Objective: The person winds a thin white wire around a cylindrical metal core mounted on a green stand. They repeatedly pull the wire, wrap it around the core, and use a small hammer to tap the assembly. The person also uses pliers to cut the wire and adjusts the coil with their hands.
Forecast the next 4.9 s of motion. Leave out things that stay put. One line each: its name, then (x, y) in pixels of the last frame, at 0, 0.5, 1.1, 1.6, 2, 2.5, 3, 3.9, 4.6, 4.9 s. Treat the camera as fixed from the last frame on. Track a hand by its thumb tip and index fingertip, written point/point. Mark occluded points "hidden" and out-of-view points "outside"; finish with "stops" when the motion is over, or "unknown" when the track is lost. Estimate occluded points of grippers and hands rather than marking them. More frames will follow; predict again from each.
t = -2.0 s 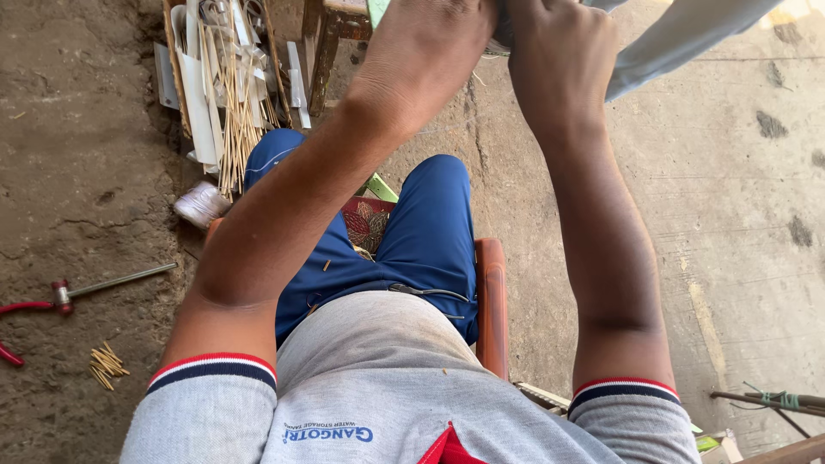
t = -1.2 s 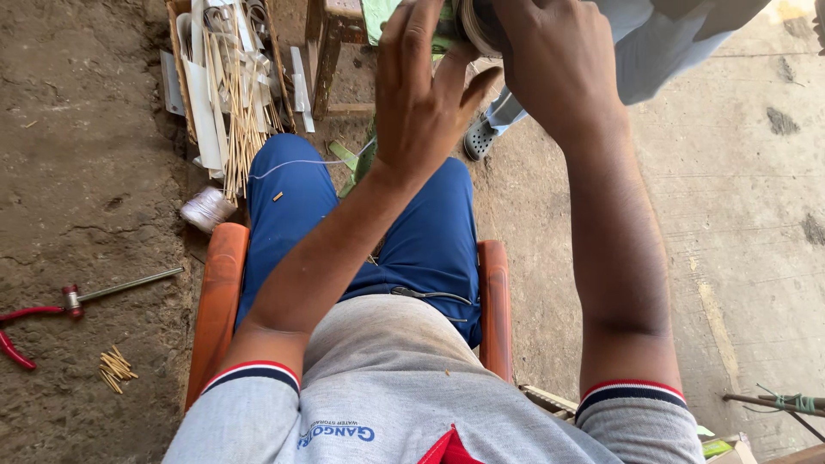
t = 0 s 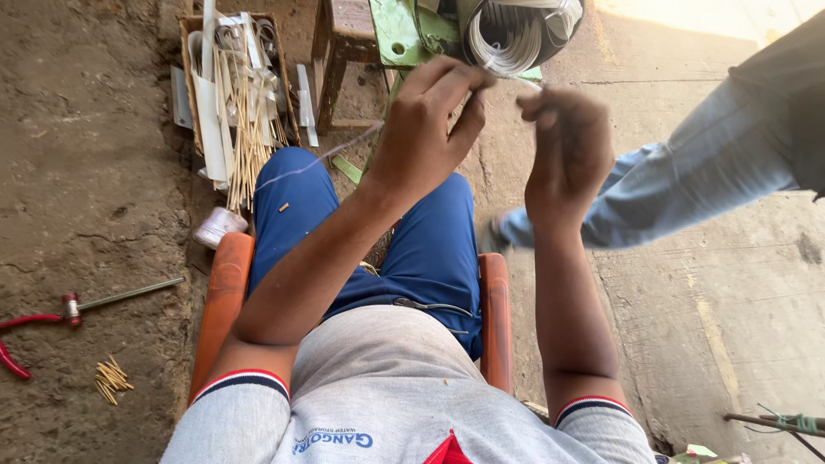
cylindrical metal motor stator with white coils: (518, 31) (502, 25) (490, 30) (477, 28) (528, 24) stops
thin white binding string: (509, 80) (462, 63) (343, 132) (342, 136) (516, 67) (559, 93) (568, 99) (529, 132) (533, 106) (519, 41)
left hand: (479, 104)/(487, 82) (478, 87)/(473, 64) (475, 88)/(472, 57) (490, 73)/(473, 53) (487, 86)/(477, 70) (459, 79)/(481, 35) (504, 29)/(491, 42) (471, 90)/(430, 94) (483, 108)/(473, 99) (477, 78)/(470, 67)
right hand: (545, 111)/(545, 97) (524, 34)/outside (528, 20)/(511, 6) (516, 35)/(486, 12) (516, 94)/(514, 68) (471, 140)/(460, 140) (440, 147)/(440, 139) (455, 201)/(452, 206) (519, 135)/(481, 126) (513, 37)/(522, 3)

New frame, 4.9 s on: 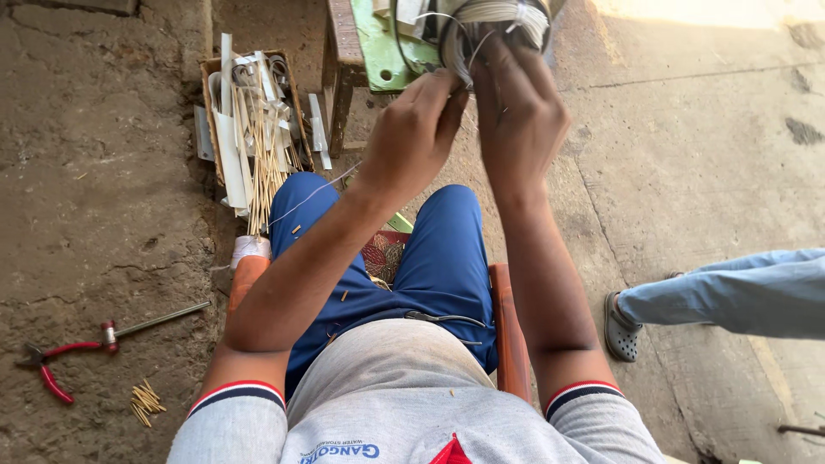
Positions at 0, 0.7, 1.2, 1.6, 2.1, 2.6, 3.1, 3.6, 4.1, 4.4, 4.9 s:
cylindrical metal motor stator with white coils: (495, 28) (495, 28) (495, 28) (495, 28) (482, 32) (515, 38) stops
thin white binding string: (470, 58) (444, 81) (420, 69) (526, 114) (526, 114) (526, 114) (506, 126) (505, 74) (492, 74) (491, 77) (434, 129)
black cutting pliers: (429, 317) (429, 317) (429, 317) (433, 313) (450, 292) (496, 209) (509, 195) (454, 131) (452, 95) (455, 96) (439, 313)
left hand: (459, 94)/(452, 85) (393, 82)/(352, 114) (328, 20)/(313, 56) (483, 122)/(485, 94) (474, 74)/(476, 55) (427, 93)/(429, 65) (465, 102)/(487, 82) (452, 97)/(439, 98) (448, 95)/(439, 95) (446, 96)/(437, 98) (362, 165)/(355, 164)
right hand: (486, 55)/(490, 24) (509, 101)/(510, 100) (520, 129)/(521, 124) (458, 319)/(445, 304) (459, 299)/(457, 302) (504, 217)/(482, 227) (518, 207)/(490, 222) (465, 147)/(438, 152) (456, 115)/(431, 128) (444, 111)/(445, 148) (444, 318)/(447, 306)

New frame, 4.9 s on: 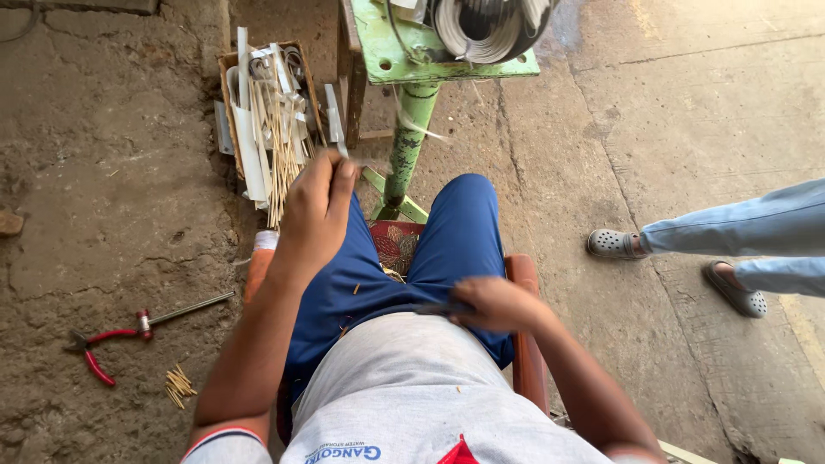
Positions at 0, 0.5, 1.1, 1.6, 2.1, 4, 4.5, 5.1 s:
cylindrical metal motor stator with white coils: (490, 26) (490, 26) (490, 26) (499, 14) outside hidden (477, 18) (440, 7)
green swivel stand: (423, 64) (423, 64) (423, 64) (419, 64) (439, 66) hidden (504, 56) (420, 53)
thin white binding string: (406, 124) (486, 236) (397, 273) (385, 268) (409, 278) (401, 262) (392, 258) (353, 75)
left hand: (354, 162)/(349, 161) (473, 237)/(458, 235) (324, 12)/outside outside (436, 176)/(435, 164) unknown
right hand: (449, 314)/(453, 301) (467, 248)/(460, 220) (492, 249)/(478, 251) (458, 260)/(449, 261) (449, 261)/(444, 263) (467, 268)/(462, 265) (466, 256)/(462, 252) (450, 84)/(463, 39)

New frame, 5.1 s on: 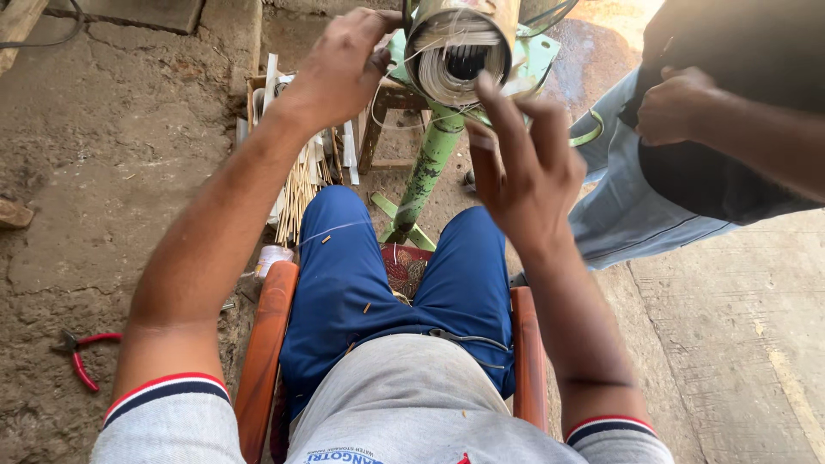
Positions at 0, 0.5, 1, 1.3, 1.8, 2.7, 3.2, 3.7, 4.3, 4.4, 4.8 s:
cylindrical metal motor stator with white coils: (462, 49) (475, 57) (474, 55) (475, 56) (492, 62) (467, 57) (474, 55) (476, 62) (471, 59) (476, 58) (490, 56)
thin white binding string: (380, 110) (396, 97) (398, 94) (397, 108) (406, 172) (450, 189) (463, 192) (464, 176) (460, 163) (464, 162) (460, 167)
left hand: (383, 49)/(395, 21) (386, 25)/(377, 7) (315, 97)/(314, 100) (394, 88)/(375, 64) (471, 52)/(465, 9) (470, 127)/(448, 87) (460, 103)/(458, 93) (465, 121)/(451, 87) (458, 109)/(451, 70) (457, 112)/(452, 72) (453, 96)/(453, 74)
right hand: (469, 123)/(484, 84) (510, 47)/(520, 14) (518, 43)/(527, 21) (510, 53)/(526, 20) (395, 152)/(407, 112) (493, 120)/(503, 111) (493, 119)/(508, 107) (506, 83)/(510, 82) (492, 100)/(472, 90) (496, 93)/(479, 89) (504, 107)/(480, 95)

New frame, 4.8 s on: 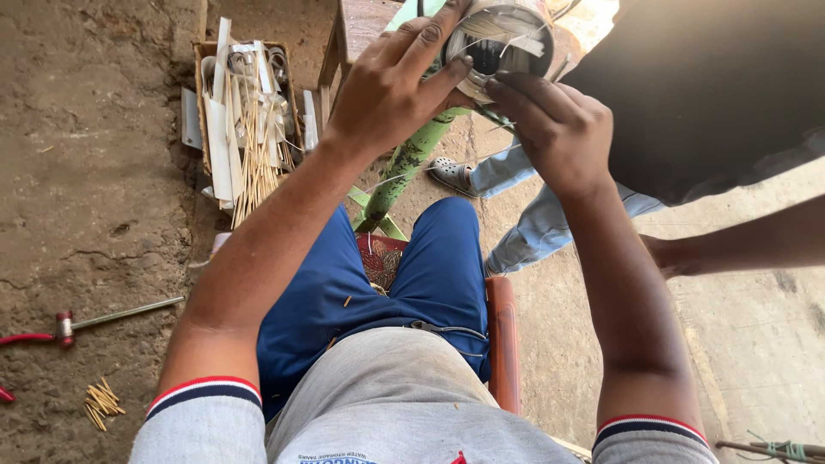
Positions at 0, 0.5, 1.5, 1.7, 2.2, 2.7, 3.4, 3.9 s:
cylindrical metal motor stator with white coils: (500, 49) (511, 51) (506, 51) (501, 56) (499, 56) (504, 38) (508, 36) (503, 31)
thin white binding string: (464, 162) (437, 173) (453, 177) (444, 178) (415, 181) (393, 189) stops
left hand: (456, 87)/(458, 64) (463, 81)/(462, 67) (462, 67)/(450, 63) (461, 69)/(447, 63) (464, 73)/(446, 66) (466, 61)/(452, 52) (469, 71)/(457, 59) (469, 78)/(451, 61)
right hand: (512, 103)/(491, 89) (515, 109)/(497, 90) (492, 108)/(502, 92) (498, 100)/(498, 86) (515, 108)/(517, 99) (533, 104)/(522, 92) (526, 96)/(508, 83) (517, 95)/(502, 77)

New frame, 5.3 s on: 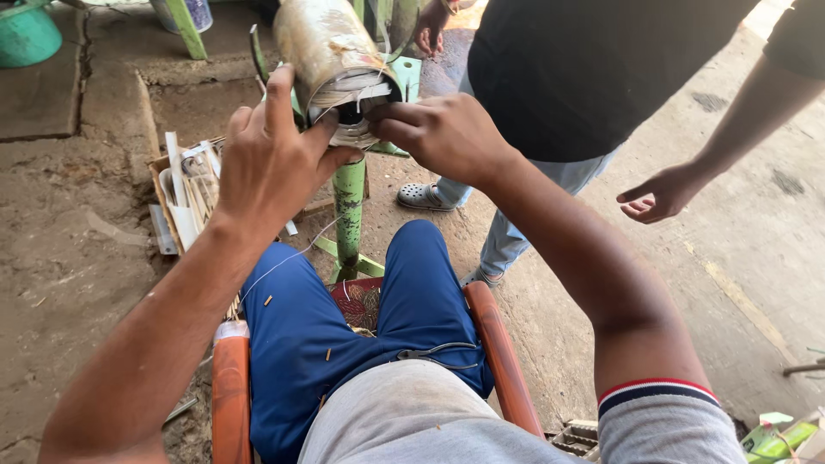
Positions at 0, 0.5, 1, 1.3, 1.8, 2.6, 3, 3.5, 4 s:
cylindrical metal motor stator with white coils: (338, 71) (339, 79) (341, 108) (334, 114) (334, 114) (333, 116) (326, 117) (320, 116) (319, 118)
thin white binding string: (303, 249) (292, 251) (407, 206) (373, 237) (372, 244) (235, 141) (256, 152) (246, 153) (240, 150)
left hand: (352, 156)/(323, 116) (349, 150)/(323, 117) (322, 151)/(319, 119) (373, 222)/(359, 203) (366, 225)/(353, 215) (323, 174)/(327, 142) (324, 175)/(325, 143) (333, 153)/(315, 141) (329, 156)/(317, 145)
right hand: (390, 132)/(379, 127) (378, 144)/(374, 127) (436, 145)/(420, 130) (388, 198)/(384, 195) (375, 211)/(369, 202) (375, 110)/(340, 85) (362, 106)/(335, 96) (357, 114)/(330, 108) (354, 110)/(333, 102)

